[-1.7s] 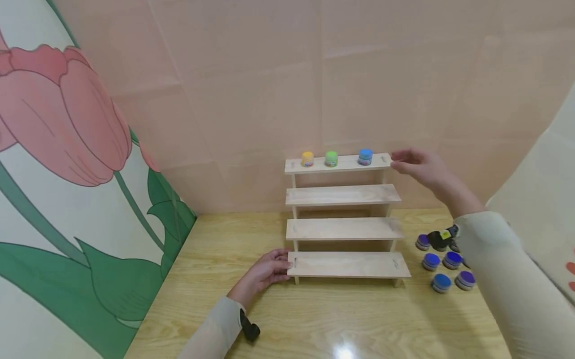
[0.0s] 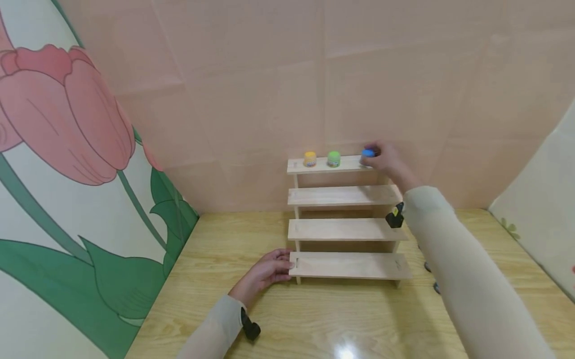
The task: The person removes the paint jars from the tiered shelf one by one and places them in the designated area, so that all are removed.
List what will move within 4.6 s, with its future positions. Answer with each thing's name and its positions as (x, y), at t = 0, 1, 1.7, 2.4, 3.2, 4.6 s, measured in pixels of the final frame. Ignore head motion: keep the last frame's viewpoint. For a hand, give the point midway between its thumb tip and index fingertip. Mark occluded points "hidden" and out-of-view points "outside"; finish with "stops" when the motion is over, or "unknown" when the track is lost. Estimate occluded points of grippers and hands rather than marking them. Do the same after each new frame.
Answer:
light blue paint jar: (367, 157) (400, 168) (429, 195) (463, 224) (487, 256) (495, 279)
right hand: (375, 154) (404, 164) (433, 192) (469, 222) (492, 251) (501, 273)

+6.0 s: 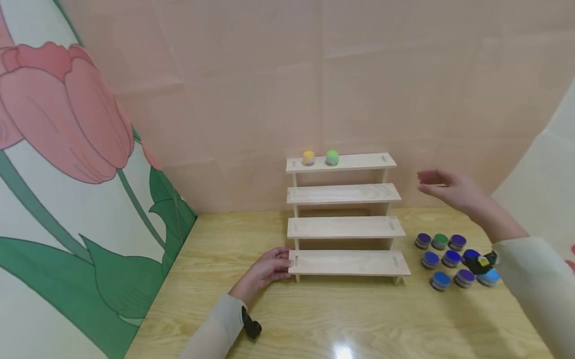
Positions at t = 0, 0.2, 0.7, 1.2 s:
right hand: (429, 180) (416, 173) (390, 163) (365, 153)

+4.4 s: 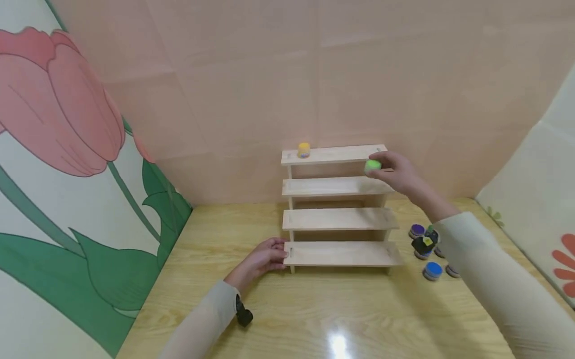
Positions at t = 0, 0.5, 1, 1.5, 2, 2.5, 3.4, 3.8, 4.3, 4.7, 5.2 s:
light green paint jar: (373, 168) (400, 196) (431, 224) (446, 250) (452, 275) (449, 292) (444, 294) stops
right hand: (378, 166) (406, 192) (438, 221) (454, 248) (460, 275) (457, 290) (452, 290) (441, 260) (396, 208) (370, 180) (348, 158)

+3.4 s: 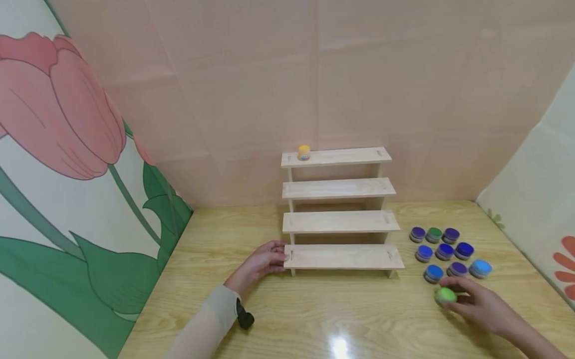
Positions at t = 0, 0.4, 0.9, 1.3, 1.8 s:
right hand: (453, 293) (442, 262) (396, 210) (370, 183) (348, 160)

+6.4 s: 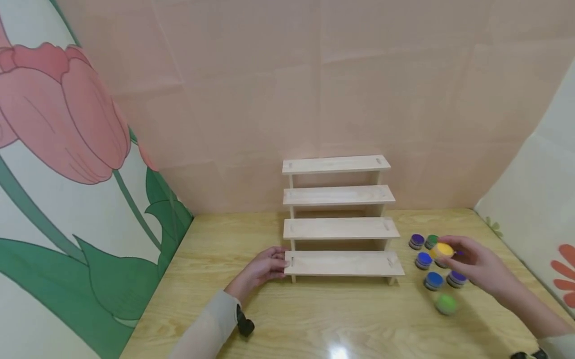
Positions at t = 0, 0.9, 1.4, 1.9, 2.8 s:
yellow paint jar: (442, 252) (473, 288) (475, 301) (473, 302) (470, 302)
right hand: (452, 251) (481, 287) (482, 296) stops

